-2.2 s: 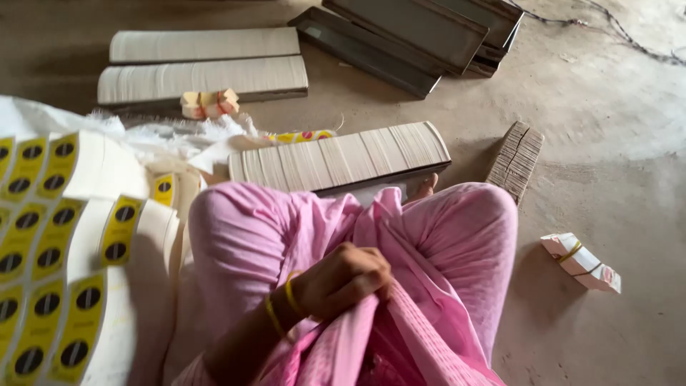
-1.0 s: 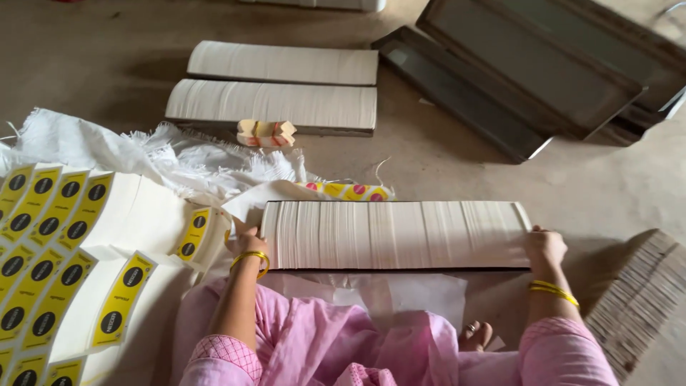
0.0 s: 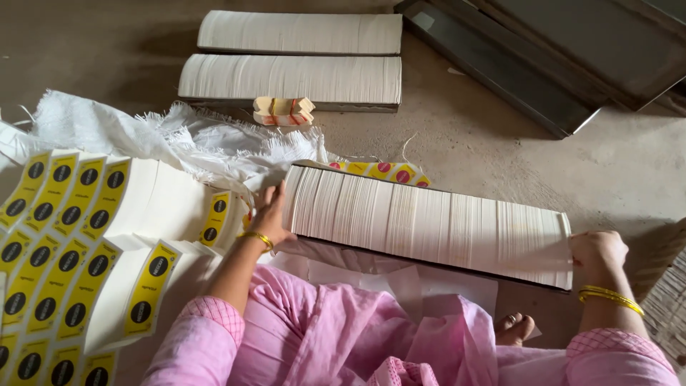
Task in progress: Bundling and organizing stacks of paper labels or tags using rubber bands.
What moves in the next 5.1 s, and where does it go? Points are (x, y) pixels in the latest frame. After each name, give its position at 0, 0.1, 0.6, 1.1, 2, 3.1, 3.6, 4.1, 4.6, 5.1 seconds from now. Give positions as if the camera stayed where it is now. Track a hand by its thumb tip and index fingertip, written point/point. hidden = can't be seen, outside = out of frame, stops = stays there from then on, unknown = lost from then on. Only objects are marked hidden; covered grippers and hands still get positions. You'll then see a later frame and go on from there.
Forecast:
white paper bundle tied with yellow rubber bands: outside outside outside outside (408, 260) (273, 154) (305, 173) (340, 184) (389, 165) (457, 186)
left hand: (293, 239)/(279, 180) (294, 239)/(282, 181) (298, 215)/(285, 183) (238, 205)/(225, 185) (434, 303)/(406, 254) (289, 178)/(276, 152) (311, 175)/(308, 151) (345, 195)/(346, 169) (398, 210)/(407, 185) (470, 204)/(481, 178)
right hand: (576, 210)/(580, 210) (570, 207)/(573, 206) (616, 217)/(622, 214) outside (432, 267)/(416, 245) (563, 238)/(559, 244) (559, 243)/(559, 247) (563, 241)/(571, 248) (560, 248)/(567, 250) outside

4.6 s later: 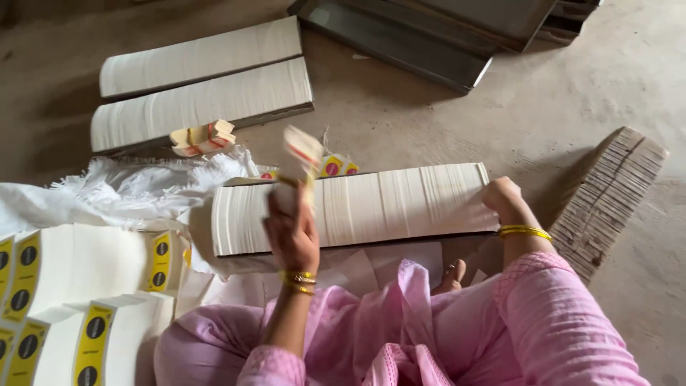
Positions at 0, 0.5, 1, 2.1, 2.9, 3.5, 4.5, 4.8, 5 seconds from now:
long metal tray packed with white paper blanks: (356, 210) (356, 210) (356, 210) (356, 210) (349, 199) (333, 194) (336, 203) (354, 216) (354, 213)
white paper bundle tied with yellow rubber bands: (297, 169) (368, 171) (480, 145) (495, 125) (456, 133) stops
left hand: (311, 210)/(308, 185) (369, 186)/(370, 160) (452, 178)/(467, 158) (398, 163)/(405, 137) (222, 190)/(214, 206) (191, 203)/(185, 208) (194, 216)/(192, 220) (214, 225)/(208, 222) (216, 233)/(209, 234)
right hand: (486, 197)/(493, 198) (539, 129)/(557, 111) (621, 96)/(636, 80) (486, 133)/(489, 129) (440, 187)/(465, 182) (468, 188)/(491, 184) (457, 193)/(482, 180) (463, 199)/(487, 196) (454, 187)/(483, 164)

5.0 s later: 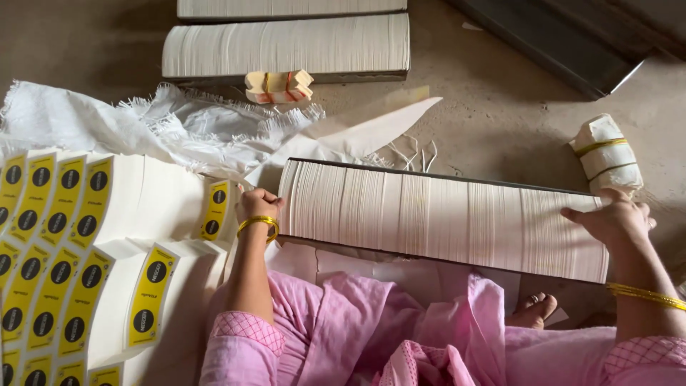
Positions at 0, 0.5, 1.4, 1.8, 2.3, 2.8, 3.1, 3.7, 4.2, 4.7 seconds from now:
white paper bundle tied with yellow rubber bands: (607, 158) (607, 158) (635, 129) (426, 240) (437, 288) (395, 274) (382, 279) (200, 143) (297, 194) (269, 189)
left hand: (282, 202)/(275, 201) (287, 188)/(282, 185) (334, 196)/(317, 178) (434, 245)/(400, 208) (447, 303)/(386, 243) (377, 272)/(354, 239) (387, 272)/(364, 243) (235, 178)/(189, 157) (294, 196)/(291, 170) (276, 193)/(260, 166)
right hand: (558, 214)/(602, 195) (564, 201)/(602, 182) (642, 148)/(600, 140) (450, 241)/(439, 227) (457, 245)/(413, 240) (425, 247)/(388, 248) (407, 250)/(401, 243) (603, 220)/(597, 211) (584, 220)/(580, 224) (586, 225)/(583, 225)

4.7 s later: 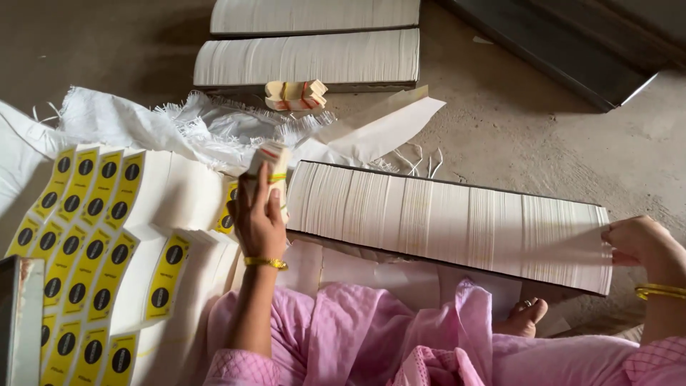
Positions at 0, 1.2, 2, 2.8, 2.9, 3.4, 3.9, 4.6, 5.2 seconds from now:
white paper bundle tied with yellow rubber bands: (268, 182) (274, 172) (319, 164) (450, 187) (458, 176) (623, 193) (630, 164) (634, 168) (545, 147)
left hand: (273, 186)/(259, 160) (284, 200)/(275, 176) (329, 180)/(327, 157) (456, 200)/(473, 172) (466, 192)/(479, 163) (616, 212)/(651, 192) (636, 181)/(670, 162) (629, 186)/(654, 168) (605, 220)/(601, 191)
right hand: (606, 232)/(603, 231) (623, 242)/(610, 237) (602, 230)/(596, 237) (621, 224)/(615, 239) (656, 209)/(663, 214) outside outside outside (620, 224)/(613, 222)

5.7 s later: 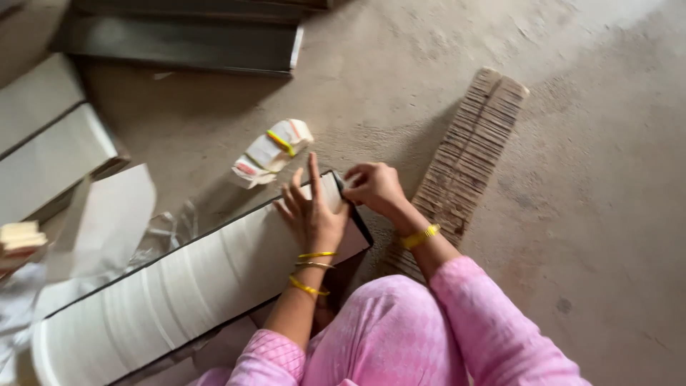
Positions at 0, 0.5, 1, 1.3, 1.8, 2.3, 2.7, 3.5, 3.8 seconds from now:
thin stack of yellow Nescafe labels: hidden hidden hidden hidden hidden hidden hidden outside (174, 260)
left hand: (347, 201)/(310, 156) (189, 347)/(173, 315) outside outside outside outside outside outside outside
right hand: (345, 193)/(346, 186) (353, 190)/(367, 194) (380, 175)/(390, 180) (379, 176)/(385, 180) (118, 275)/(111, 266) outside/(36, 370) outside outside (166, 261)/(172, 245)

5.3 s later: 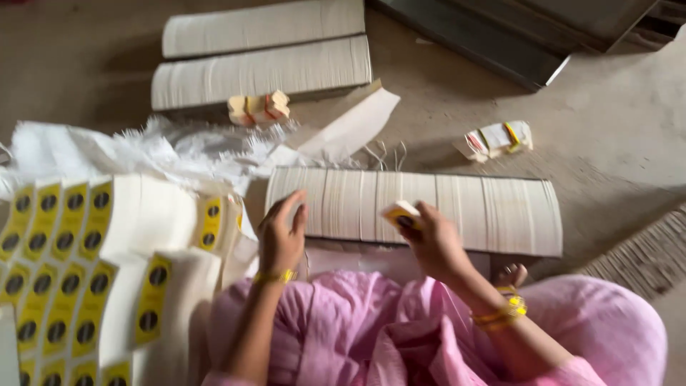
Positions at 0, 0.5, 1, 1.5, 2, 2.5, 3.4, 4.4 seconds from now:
thin stack of yellow Nescafe labels: (404, 218) outside (205, 378) (320, 280) (585, 203) (576, 202) (549, 208) (551, 207)
left hand: (308, 209)/(304, 192) outside outside/(157, 379) (309, 275)/(312, 263) (572, 202)/(575, 148) (564, 199)/(534, 137) (559, 203)/(532, 138) (553, 202)/(533, 135)
right hand: (396, 229)/(407, 217) outside/(209, 365) outside/(215, 357) (344, 295)/(331, 283) (598, 192)/(599, 187) (588, 192)/(585, 191) (546, 195)/(554, 184) (549, 181)/(552, 187)

